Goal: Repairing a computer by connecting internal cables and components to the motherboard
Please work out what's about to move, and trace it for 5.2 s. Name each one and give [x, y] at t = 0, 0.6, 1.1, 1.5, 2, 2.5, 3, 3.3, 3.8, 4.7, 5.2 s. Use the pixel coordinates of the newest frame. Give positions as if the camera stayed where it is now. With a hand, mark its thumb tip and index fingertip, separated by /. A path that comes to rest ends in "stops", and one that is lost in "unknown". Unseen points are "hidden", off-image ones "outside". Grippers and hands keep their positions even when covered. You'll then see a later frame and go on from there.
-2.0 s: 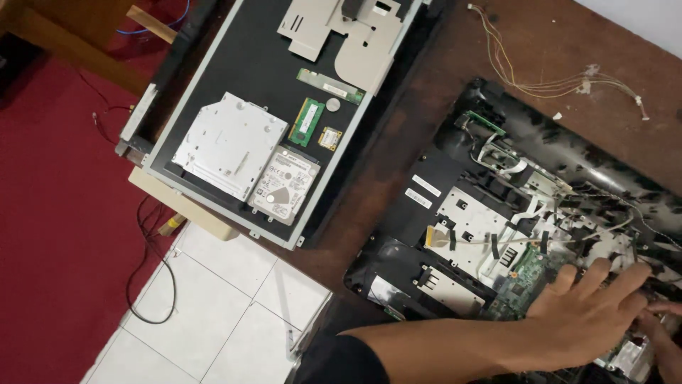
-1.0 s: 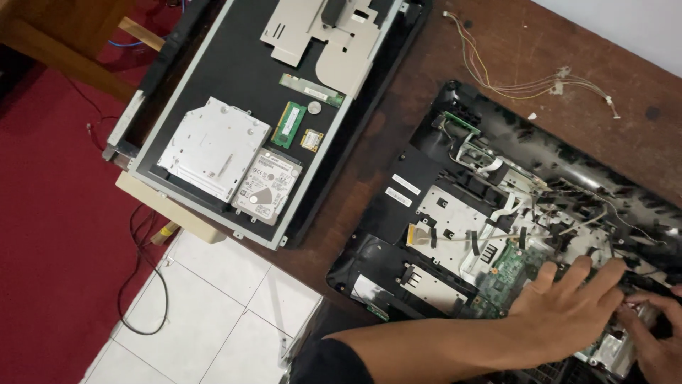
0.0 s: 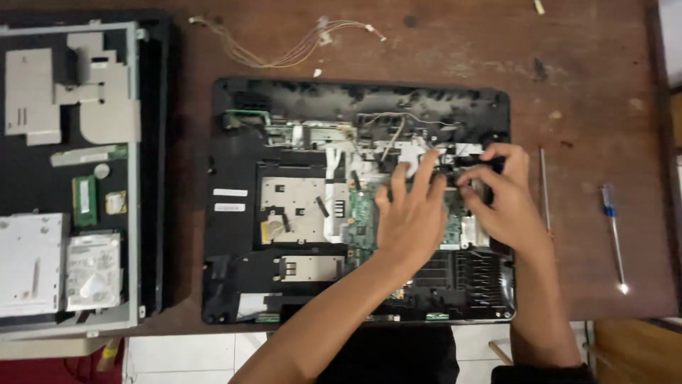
thin black internal cable: [456, 177] [454, 172] [450, 171] [454, 157] [452, 154] [457, 154] [483, 181] [495, 169] [535, 127] [520, 138] [513, 144]
left hand: [437, 206]/[440, 183] [434, 198]/[440, 190] [428, 191]/[434, 185] [427, 233]/[422, 224] [413, 249]/[412, 229] [413, 249]/[415, 229] [414, 246]/[412, 229] [414, 247]/[411, 230] [414, 247]/[411, 229] [419, 248]/[410, 228] [420, 246]/[409, 227]
right hand: [464, 192]/[464, 183] [468, 193]/[462, 184] [461, 192]/[458, 176] [468, 185]/[448, 166] [472, 175]/[450, 168] [469, 165]/[459, 158] [490, 184]/[489, 180] [504, 169]/[504, 162] [543, 152]/[544, 132] [534, 151]/[524, 147] [526, 159]/[516, 152]

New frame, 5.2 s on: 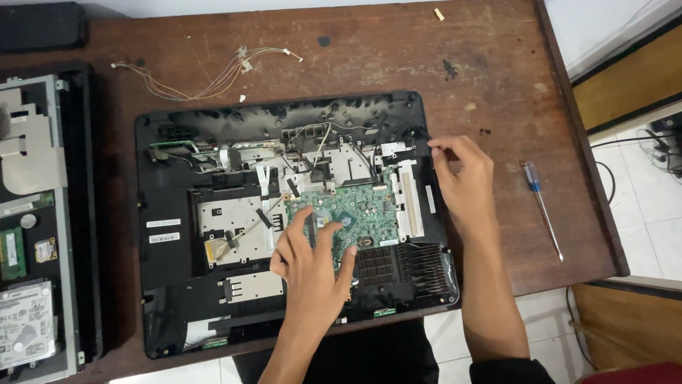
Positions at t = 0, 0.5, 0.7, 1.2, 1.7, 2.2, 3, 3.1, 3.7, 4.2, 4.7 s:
left hand: [352, 248]/[342, 231] [349, 246]/[341, 250] [334, 252]/[338, 250] [336, 260]/[343, 237] [338, 259]/[340, 234] [336, 258]/[331, 229] [327, 265]/[323, 246] [316, 266]/[311, 249] [313, 264]/[297, 236] stops
right hand: [439, 151]/[429, 145] [447, 145]/[444, 140] [458, 150]/[452, 142] [428, 153]/[428, 133] [427, 155]/[424, 135] [438, 154]/[432, 146] [421, 158]/[410, 141] [419, 158]/[409, 142] [412, 156]/[406, 142] [459, 142]/[473, 123] [437, 150]/[450, 128]

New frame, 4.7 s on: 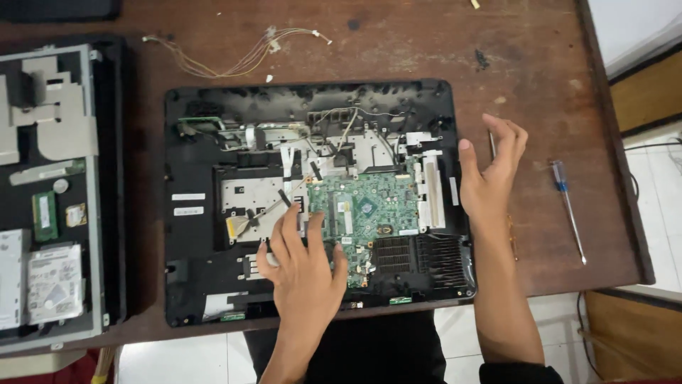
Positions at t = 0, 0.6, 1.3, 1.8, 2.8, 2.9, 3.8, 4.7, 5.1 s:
silver metal heatsink plate: [34, 114] [34, 114] [34, 114] [30, 117] [80, 94] [133, 89] [417, 189] [363, 223] [363, 230]
left hand: [336, 249]/[320, 220] [332, 245]/[321, 221] [341, 267]/[319, 226] [327, 226]/[327, 228] [346, 264]/[323, 226] [340, 260]/[320, 232] [351, 255]/[332, 223] [356, 250]/[339, 222] [356, 249]/[340, 228]
right hand: [468, 140]/[483, 118] [436, 150]/[445, 130] [184, 144]/[173, 105] [39, 121]/[3, 78] [68, 83]/[31, 37] [121, 76]/[89, 29] [428, 184]/[432, 153] [369, 218]/[369, 199] [373, 225]/[370, 207]

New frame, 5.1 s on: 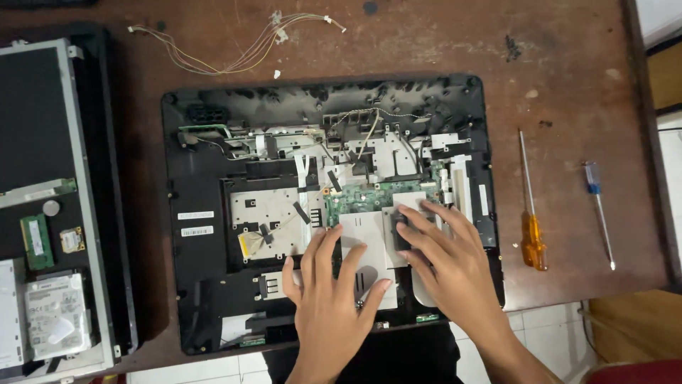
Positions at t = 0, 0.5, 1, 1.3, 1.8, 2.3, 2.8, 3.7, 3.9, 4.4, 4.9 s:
silver metal heatsink plate: [389, 251] [383, 240] [381, 238] [380, 236] [382, 239] [378, 236] [379, 234] [377, 234] [379, 237] [380, 218] [245, 145]
left hand: [386, 278]/[365, 252] [387, 277]/[363, 249] [385, 274]/[363, 247] [386, 272]/[365, 246] [385, 268]/[365, 250] [383, 265]/[361, 244] [384, 267]/[359, 243] [382, 270]/[355, 236] [379, 273]/[350, 237] [373, 296]/[325, 246] [367, 300]/[333, 261]
right hand: [401, 248]/[400, 230] [396, 241]/[395, 224] [398, 238]/[395, 221] [399, 236]/[395, 220] [402, 238]/[395, 220] [397, 236]/[391, 215] [397, 235]/[393, 219] [401, 244]/[398, 215] [401, 238]/[389, 217] [400, 218]/[389, 193] [241, 141]/[205, 110]

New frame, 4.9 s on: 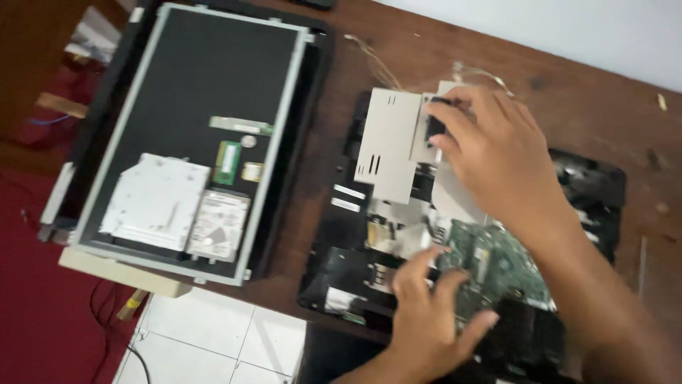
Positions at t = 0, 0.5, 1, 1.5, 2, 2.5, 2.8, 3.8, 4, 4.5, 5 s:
silver metal heatsink plate: [418, 147] [259, 64] [244, 70] [249, 87] stops
silver coin cell battery: [248, 141] [248, 141] [248, 141] [247, 143] [273, 151] [520, 259] [529, 287] [522, 293] [520, 293] stops
left hand: [491, 313]/[460, 270] [464, 272]/[462, 271] [445, 273]/[459, 266] [459, 273]/[456, 282] [482, 317]/[460, 288] [499, 318]/[478, 292] [507, 313]/[483, 287] [502, 307]/[480, 282] [503, 310]/[482, 284] [511, 329]/[499, 295] [529, 343]/[516, 292]
right hand: [440, 141]/[433, 109] [264, 41]/[255, 20] [242, 56]/[234, 33] [256, 151]/[246, 140] [277, 155]/[284, 151] [524, 263]/[521, 253] [528, 293]/[528, 286] [517, 297]/[525, 293] [516, 297]/[523, 291] [512, 299]/[524, 299] [513, 297]/[522, 299]

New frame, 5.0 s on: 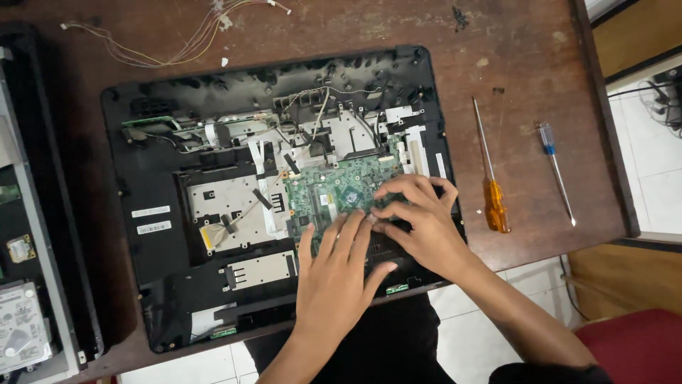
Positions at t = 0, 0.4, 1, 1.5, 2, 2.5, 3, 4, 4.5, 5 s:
left hand: [394, 263]/[368, 221] [393, 262]/[372, 218] [390, 261]/[369, 222] [387, 261]/[370, 222] [386, 260]/[370, 224] [385, 258]/[369, 227] [389, 256]/[359, 240] [389, 259]/[362, 227] stops
right hand: [374, 223]/[380, 222] [381, 226]/[371, 213] [376, 224]/[384, 223] [372, 210]/[383, 135] [366, 215]/[374, 132] [371, 217]/[374, 150] [378, 222]/[377, 200] [373, 217]/[377, 224] stops

